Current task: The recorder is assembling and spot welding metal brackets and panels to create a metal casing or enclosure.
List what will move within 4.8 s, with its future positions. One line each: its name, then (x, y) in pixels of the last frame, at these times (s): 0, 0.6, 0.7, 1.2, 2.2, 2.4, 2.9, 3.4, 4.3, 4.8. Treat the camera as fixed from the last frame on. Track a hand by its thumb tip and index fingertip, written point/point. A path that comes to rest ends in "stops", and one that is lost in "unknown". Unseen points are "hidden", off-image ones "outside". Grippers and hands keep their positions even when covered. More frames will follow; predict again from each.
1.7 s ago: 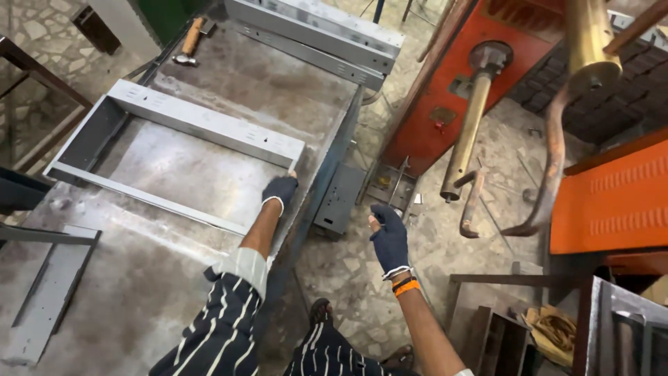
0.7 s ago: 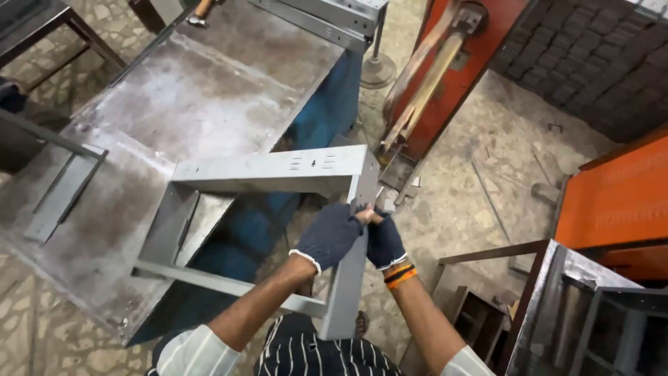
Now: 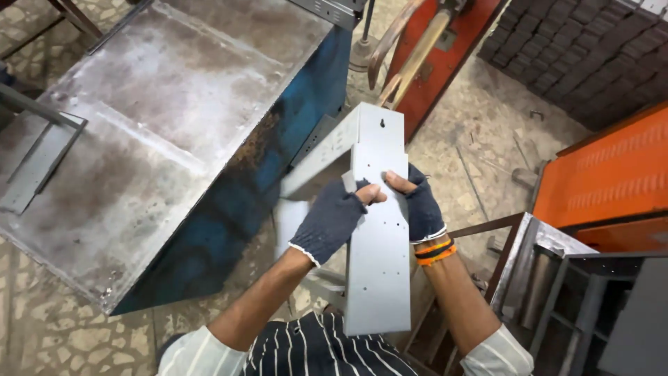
grey rectangular sheet-metal casing frame: (350, 219) (391, 188) (393, 185) (371, 176) (394, 176) (391, 169) (387, 170) (392, 178) (403, 179) (408, 181)
small flat grey metal strip: (349, 183) (367, 154) (372, 152) (391, 171) (389, 110) (394, 105) (397, 105) (404, 109) (389, 106) (384, 107)
left hand: (377, 190)/(380, 204) (385, 154)/(388, 176) (387, 154)/(387, 177) (400, 160)/(384, 184) (394, 113)/(398, 110) (406, 119)/(402, 109) (407, 115)/(410, 106) (410, 112)/(412, 103) (395, 112)/(404, 90) (392, 109)/(404, 107)
right hand: (393, 174)/(382, 162) (406, 145)/(398, 138) (410, 146)/(404, 141) (376, 179)/(424, 146) (388, 182)/(421, 135) (388, 180)/(422, 137) (389, 182)/(423, 135) (387, 184)/(420, 137) (392, 175)/(426, 131) (388, 171)/(418, 128)

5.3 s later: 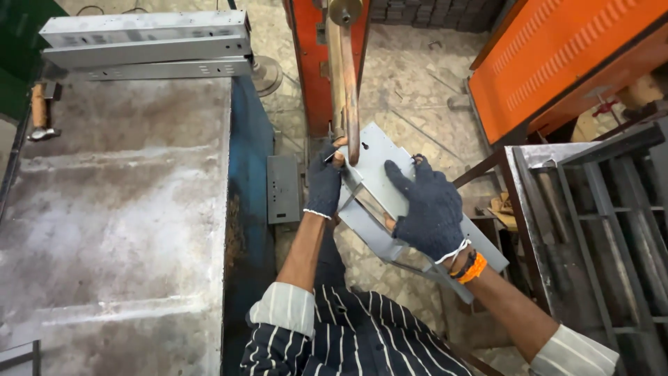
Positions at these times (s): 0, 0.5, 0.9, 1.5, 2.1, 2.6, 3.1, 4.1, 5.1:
grey rectangular sheet-metal casing frame: (409, 211) (407, 216) (404, 214) (415, 207) (428, 185) (428, 186) (416, 219) (426, 294) (407, 280)
small flat grey metal strip: (332, 156) (332, 158) (328, 151) (334, 158) (344, 171) (344, 170) (346, 169) (341, 215) (308, 196)
left hand: (342, 151)/(346, 142) (344, 153)/(347, 145) (343, 146)/(347, 137) (354, 172)/(346, 139) (378, 186)/(345, 153) (378, 185)/(343, 148) (375, 190)/(349, 158) (343, 242)/(343, 228) (305, 208)/(315, 213)
right hand: (388, 220)/(386, 163) (384, 223)/(387, 169) (378, 216)/(384, 164) (388, 212)/(387, 161) (414, 205)/(392, 159) (412, 208)/(393, 161) (396, 229)/(398, 173) (385, 292)/(397, 225) (430, 318)/(452, 243)

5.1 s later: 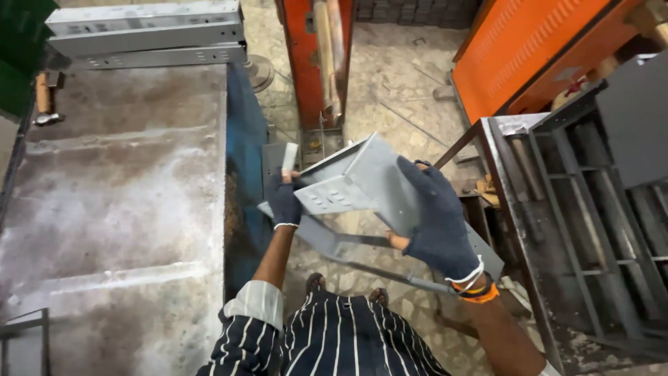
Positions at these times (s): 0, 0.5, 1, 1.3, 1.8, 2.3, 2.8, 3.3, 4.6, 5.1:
grey rectangular sheet-metal casing frame: (376, 219) (336, 193) (294, 180) (312, 187) (301, 228) (290, 219) (295, 184) (295, 173) stops
small flat grey metal strip: (289, 160) (293, 158) (368, 109) (173, 38) (306, 152) (282, 143) (287, 112) (287, 102) (365, 125) (351, 120)
left hand: (287, 171)/(297, 177) (310, 155)/(311, 153) (350, 157)/(357, 134) (165, 65)/(180, 77) (291, 160)/(299, 179) (277, 154)/(282, 170) (278, 122)/(289, 138) (279, 108)/(290, 124) (296, 145)/(282, 117) (296, 139)/(290, 123)
right hand: (389, 233)/(401, 162) (432, 180)/(457, 138) (366, 205)/(380, 190) (384, 213)/(399, 200) (379, 233)/(378, 214) (353, 168)/(348, 160) (322, 162)/(341, 113) (325, 141)/(339, 104) (365, 129)/(363, 127) (357, 123)/(353, 115)

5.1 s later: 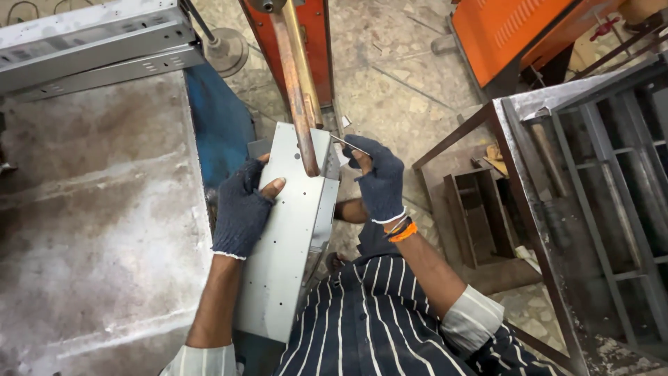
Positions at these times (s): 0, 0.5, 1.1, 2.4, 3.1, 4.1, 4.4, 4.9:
grey rectangular sheet-metal casing frame: (287, 230) (290, 230) (288, 230) (286, 231) (284, 230) (282, 234) (281, 240) (283, 245)
small flat grey metal strip: (349, 145) (337, 138) (335, 134) hidden (334, 132) (342, 147) (339, 151) (341, 156)
right hand: (356, 149)/(350, 138) (345, 141)/(339, 132) (342, 139)/(336, 131) (332, 129)/(320, 125) (335, 176)/(336, 129) (315, 168)/(336, 141) (313, 175)/(335, 145) (312, 184)/(336, 150)

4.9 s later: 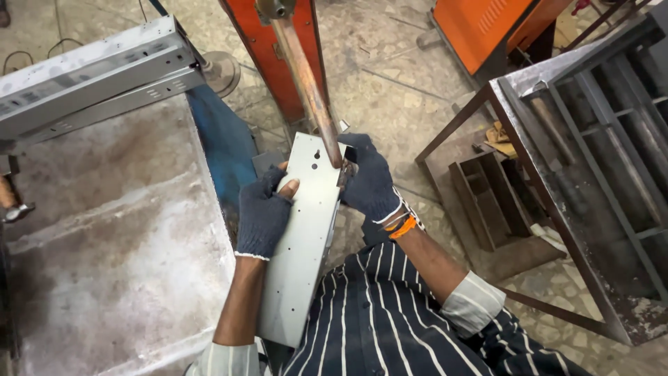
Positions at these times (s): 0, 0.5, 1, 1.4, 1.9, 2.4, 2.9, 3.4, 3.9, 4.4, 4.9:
grey rectangular sheet-metal casing frame: (303, 238) (303, 240) (304, 240) (305, 241) (305, 242) (303, 242) (302, 239) (304, 227) (276, 216) (273, 216) (287, 237)
small flat grey metal strip: (347, 147) (343, 148) (342, 144) (342, 149) (341, 150) (340, 148) (341, 140) (343, 131) (350, 145) (358, 159) (365, 174)
left hand: (294, 182)/(289, 164) (291, 184)/(286, 167) (290, 182)/(284, 165) (292, 185)/(285, 170) (290, 187)/(281, 171) (290, 187)/(279, 171) (291, 184)/(286, 167) (294, 164)/(290, 152) (277, 154)/(267, 149) (279, 154)/(275, 160) (291, 170)/(279, 188)
right hand: (323, 178)/(341, 142) (342, 156)/(332, 143) (337, 151)/(330, 141) (339, 154)/(331, 143) (338, 160)/(335, 146) (320, 182)/(332, 142) (323, 184)/(335, 145) (335, 161)/(338, 124) (326, 190)/(337, 143) (345, 187)/(343, 154) (366, 178)/(362, 164)

